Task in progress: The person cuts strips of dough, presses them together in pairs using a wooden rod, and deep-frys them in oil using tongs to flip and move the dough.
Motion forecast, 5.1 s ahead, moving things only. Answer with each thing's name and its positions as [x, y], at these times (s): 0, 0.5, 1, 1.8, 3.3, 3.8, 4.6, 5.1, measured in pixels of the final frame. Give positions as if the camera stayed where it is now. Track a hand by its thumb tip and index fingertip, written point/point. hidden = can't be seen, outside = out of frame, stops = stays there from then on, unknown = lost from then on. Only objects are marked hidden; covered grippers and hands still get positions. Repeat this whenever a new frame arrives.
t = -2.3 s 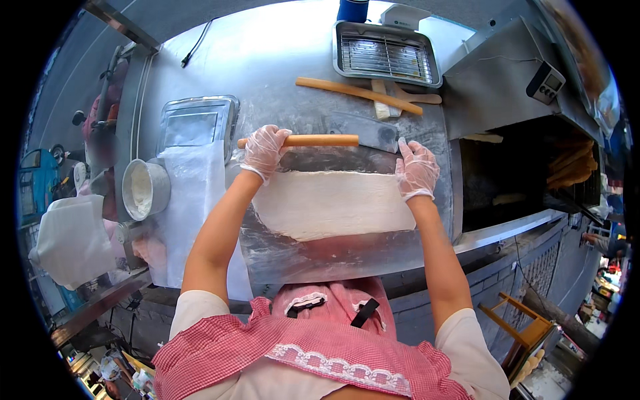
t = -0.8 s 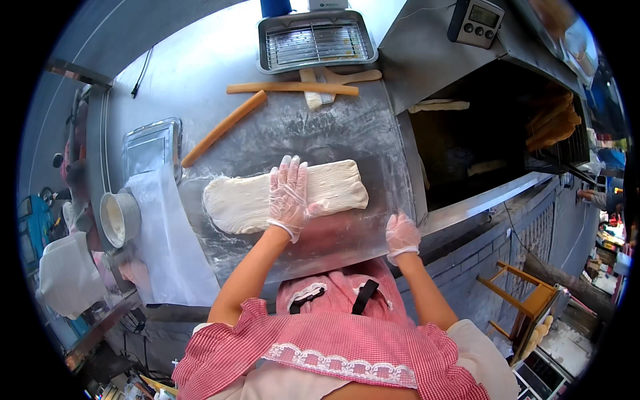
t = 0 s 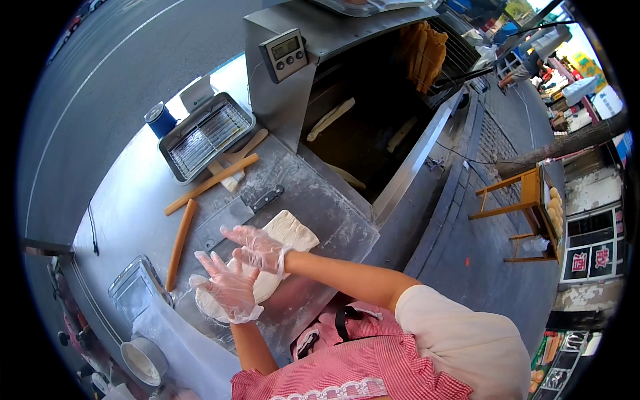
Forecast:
long metal tongs: [465, 77] [465, 77] [461, 78] [433, 83] [375, 145] [376, 151] [439, 99] [464, 77]
frying dough stick: [346, 176] [346, 176] [346, 176] [346, 176] [346, 176] [342, 154] [368, 138] [368, 138]
frying dough stick: [401, 134] [401, 134] [401, 134] [401, 134] [401, 134] [401, 134] [391, 109] [393, 116]
left hand: [192, 279]/[204, 254] [274, 201]/[272, 187] [316, 175]/[300, 171] [338, 220]/[320, 214] [370, 228]/[349, 225] [344, 250]/[327, 244] [325, 233]/[301, 210] [349, 230]/[329, 206]
right hand: [233, 256]/[226, 230] [370, 158]/[352, 131] [473, 81]/[475, 78] [430, 99]/[425, 95] [399, 142]/[384, 127] [397, 151]/[387, 134] [471, 108]/[459, 90] [479, 77]/[479, 74]

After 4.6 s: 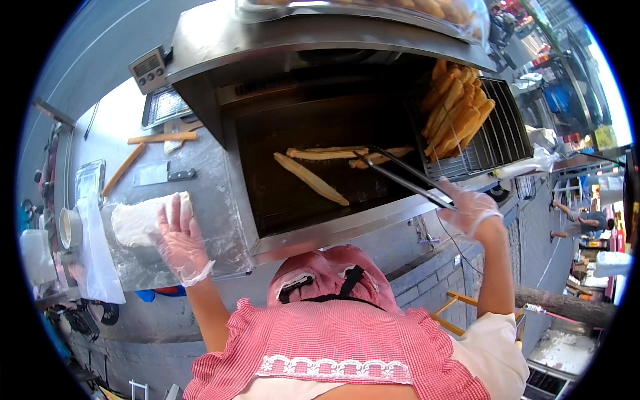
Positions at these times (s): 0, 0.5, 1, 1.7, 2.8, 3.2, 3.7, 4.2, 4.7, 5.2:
thick wooden rolling pin: [123, 169] [123, 169] [123, 169] [123, 169] [123, 169] [123, 169] [123, 169] [124, 171] [156, 227] [200, 220]
long slab of raw dough: [150, 220] [150, 220] [150, 220] [150, 220] [164, 222] [166, 224] [190, 223] [181, 228] [186, 224] [186, 224]
black-handled cleaver: [162, 174] [162, 174] [162, 174] [160, 177] [175, 166] stops
long metal tongs: [408, 177] [485, 168] stops
left hand: [148, 230]/[162, 203] [154, 242]/[162, 215] [148, 258]/[144, 252] [163, 265]/[162, 257] [183, 202]/[182, 184] [185, 201]/[188, 201] [144, 231]/[137, 209] [123, 179]/[124, 170] [157, 248]/[166, 227] [217, 231]/[228, 200]
right hand: [444, 213]/[449, 179] [506, 179]/[509, 176] [372, 138]/[375, 129] [171, 182]/[166, 173] [208, 210]/[217, 202] [191, 211]/[200, 208] [255, 187]/[256, 192] [199, 194]/[207, 184] [171, 265]/[173, 243] [209, 260]/[218, 239]

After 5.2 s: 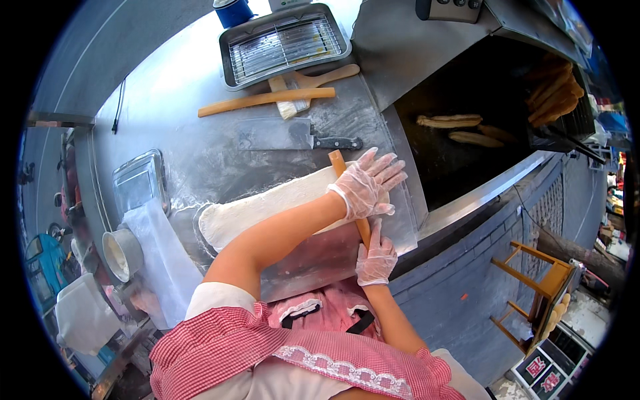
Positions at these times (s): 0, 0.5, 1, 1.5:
thick wooden rolling pin: [353, 202] [364, 197] [279, 228] [250, 238]
left hand: [386, 213]/[399, 174] [382, 210]/[396, 175] [283, 228]/[286, 197] [276, 244]/[273, 209]
right hand: [356, 246]/[374, 221] [366, 241]/[385, 216] [296, 272]/[303, 240] [268, 286]/[269, 253]

